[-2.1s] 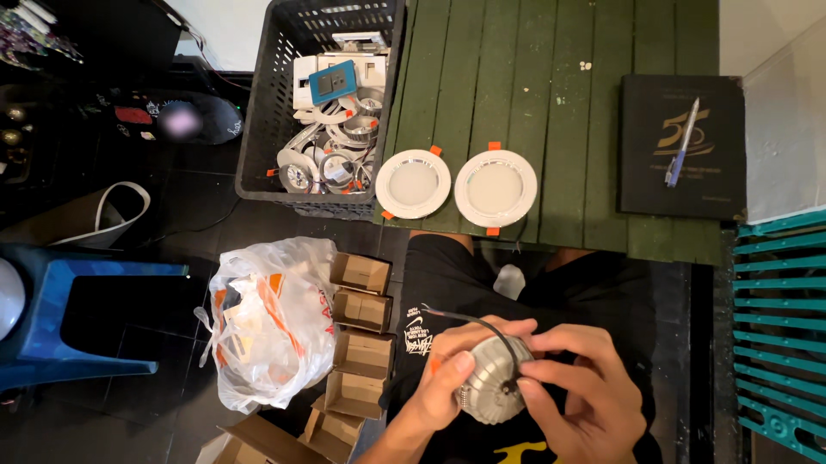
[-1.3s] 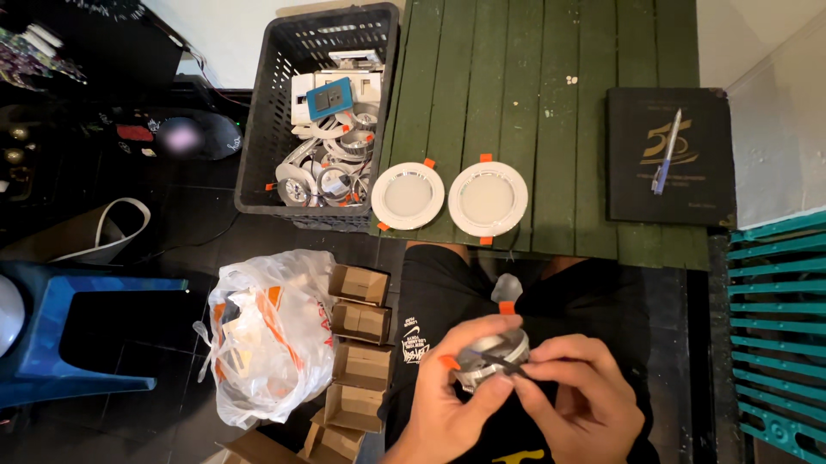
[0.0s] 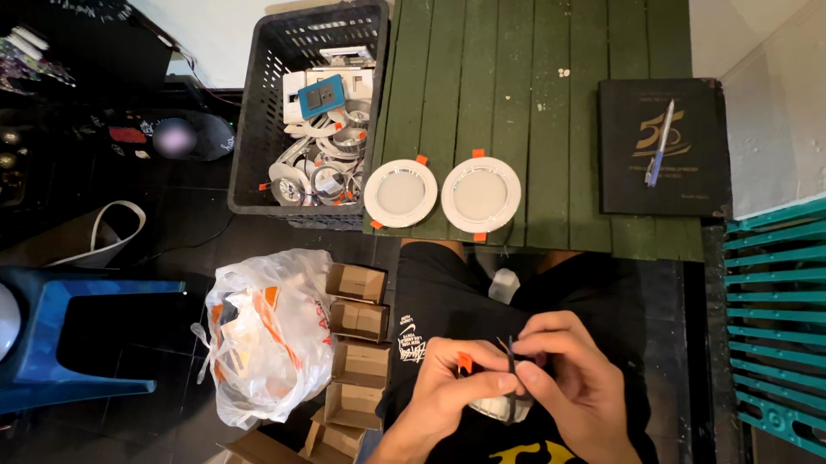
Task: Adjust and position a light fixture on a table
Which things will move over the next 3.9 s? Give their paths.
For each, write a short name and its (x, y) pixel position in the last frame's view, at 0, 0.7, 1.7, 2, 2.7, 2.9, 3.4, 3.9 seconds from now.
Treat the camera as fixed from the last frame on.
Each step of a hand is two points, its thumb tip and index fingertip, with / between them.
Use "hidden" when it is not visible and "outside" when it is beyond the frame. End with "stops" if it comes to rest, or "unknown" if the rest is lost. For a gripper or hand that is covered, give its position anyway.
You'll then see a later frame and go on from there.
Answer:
round metal downlight housing with orange clips: (498, 393) (512, 397) (507, 393) (507, 391) (506, 388) (506, 388) (486, 362) (496, 332)
left hand: (515, 379)/(516, 380) (537, 389)/(533, 384) (534, 383)/(532, 380) (536, 381)/(532, 380) (530, 377)/(528, 374) (532, 377)/(530, 371) (474, 332)/(464, 339) (448, 306)/(433, 263)
right hand: (522, 363)/(514, 354) (541, 347)/(534, 352) (530, 355)/(520, 357) (528, 348)/(520, 355) (523, 344)/(514, 347) (526, 341)/(518, 352) (523, 353)/(505, 340) (505, 356)/(511, 336)

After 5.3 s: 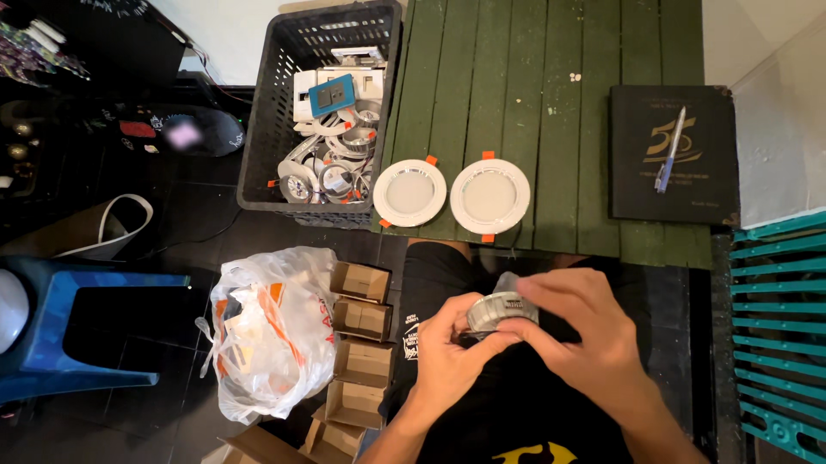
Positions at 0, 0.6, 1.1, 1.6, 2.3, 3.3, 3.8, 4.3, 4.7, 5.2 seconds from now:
round metal downlight housing with orange clips: (501, 314) (512, 329) (510, 325) (501, 321) (512, 337) (497, 329) (510, 337) (504, 327) (498, 321) (498, 320)
left hand: (515, 334)/(491, 307) (525, 351)/(502, 318) (523, 345)/(504, 315) (509, 334)/(494, 304) (522, 361)/(502, 328) (501, 345)/(495, 299) (509, 346)/(486, 323) (505, 336)/(487, 320) (501, 328)/(481, 316) (500, 326)/(480, 319)
right hand: (506, 315)/(524, 289) (534, 293)/(529, 290) (526, 287)/(523, 280) (526, 324)/(523, 330) (527, 305)/(524, 295) (509, 355)/(504, 323) (526, 319)/(510, 282) (529, 304)/(522, 292) (544, 325)/(530, 326) (543, 319)/(531, 330)

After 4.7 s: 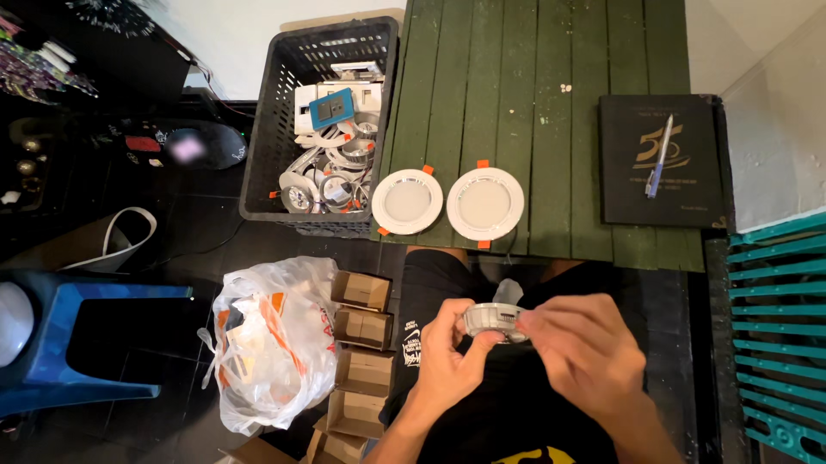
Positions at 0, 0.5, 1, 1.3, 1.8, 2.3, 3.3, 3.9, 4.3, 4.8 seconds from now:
round metal downlight housing with orange clips: (496, 322) (496, 321) (494, 327) (494, 327) (486, 319) (485, 321) (489, 324) (489, 334) (513, 352) (495, 337)
left hand: (500, 330)/(480, 319) (499, 328)/(479, 322) (496, 335)/(486, 326) (498, 333)/(490, 322) (487, 325)/(475, 314) (486, 327)/(485, 325) (493, 337)/(482, 340) (475, 350)/(483, 360) (505, 373)/(509, 373) (519, 402)/(484, 303)
right hand: (539, 325)/(526, 326) (539, 319)/(528, 330) (525, 309)/(525, 307) (519, 304)/(520, 303) (515, 323)/(517, 328) (523, 316)/(521, 321) (514, 324)/(518, 304) (501, 370)/(508, 307) (499, 385)/(517, 314) (500, 364)/(513, 303)

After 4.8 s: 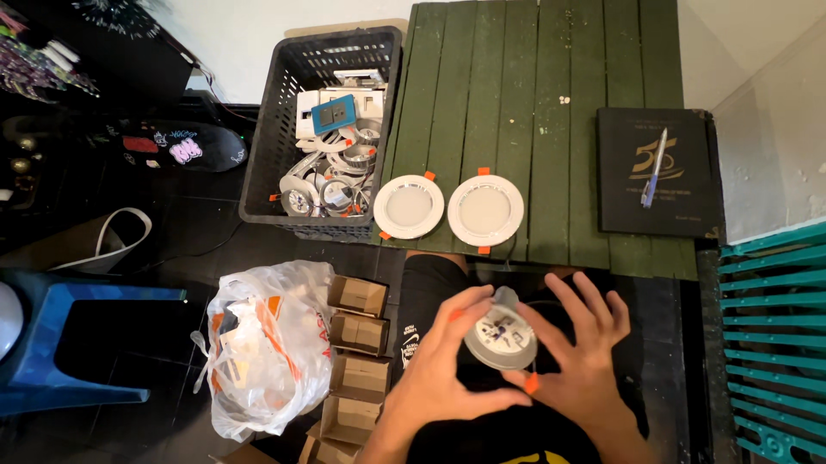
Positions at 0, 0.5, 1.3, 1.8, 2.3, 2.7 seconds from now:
round metal downlight housing with orange clips: (501, 338) (489, 340) (497, 341) (524, 320) (574, 236) (562, 233)
left hand: (525, 401)/(491, 303) (513, 375)/(492, 297) (529, 367)/(505, 297) (550, 330)/(529, 264) (578, 253)/(582, 176) (552, 256)/(563, 180)
right hand: (505, 364)/(517, 305) (493, 370)/(519, 321) (556, 356)/(562, 313) (560, 316)/(555, 297) (597, 237)/(602, 240) (574, 228)/(588, 236)

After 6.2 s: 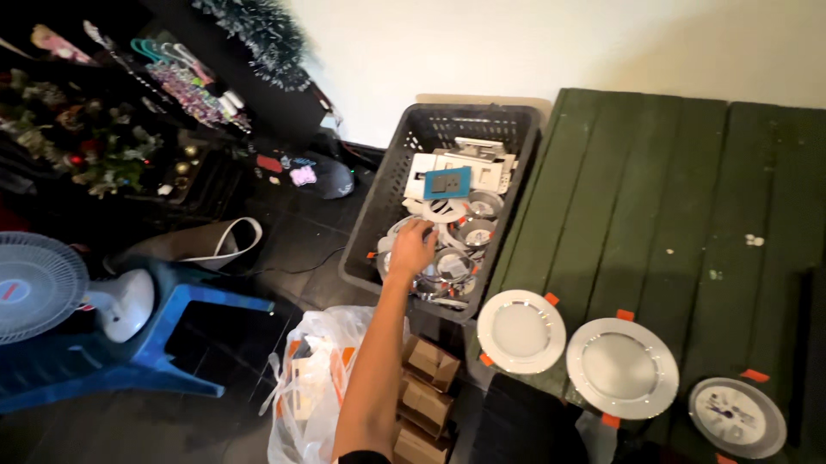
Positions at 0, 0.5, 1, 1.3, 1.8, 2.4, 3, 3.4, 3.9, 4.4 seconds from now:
white downlight trim ring: (439, 210) (443, 215) (435, 225) (456, 256) outside outside outside outside outside outside
left hand: (438, 232)/(435, 226) (447, 237)/(444, 225) (410, 227)/(417, 221) (423, 265)/(432, 256) outside outside outside outside outside outside

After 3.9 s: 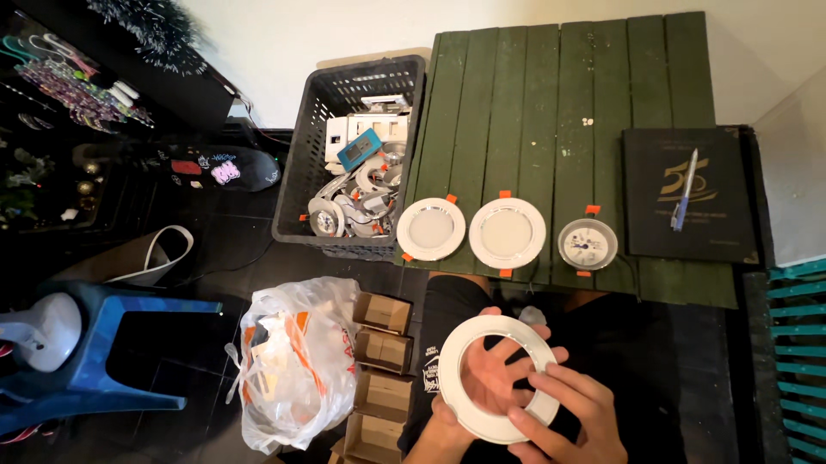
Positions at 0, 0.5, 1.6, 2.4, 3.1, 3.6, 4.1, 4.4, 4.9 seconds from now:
white downlight trim ring: (499, 379) (524, 385) (520, 350) (518, 332) (525, 340) (533, 327) (542, 333) (577, 308) (661, 286)
left hand: (439, 405)/(496, 315) (505, 453)/(519, 322) (482, 337)/(503, 339) (482, 334)/(480, 313) (472, 330)/(472, 340) (492, 332)/(494, 323) (493, 328)/(496, 332) (526, 293)/(530, 277) (591, 277)/(603, 199)
right hand: (513, 440)/(511, 411) (495, 448)/(492, 384) (563, 372)/(567, 372) (560, 350)/(560, 347) (576, 346)/(583, 343) (578, 327)/(571, 311) (580, 337)/(587, 329) (628, 325)/(624, 325) (691, 305)/(703, 305)

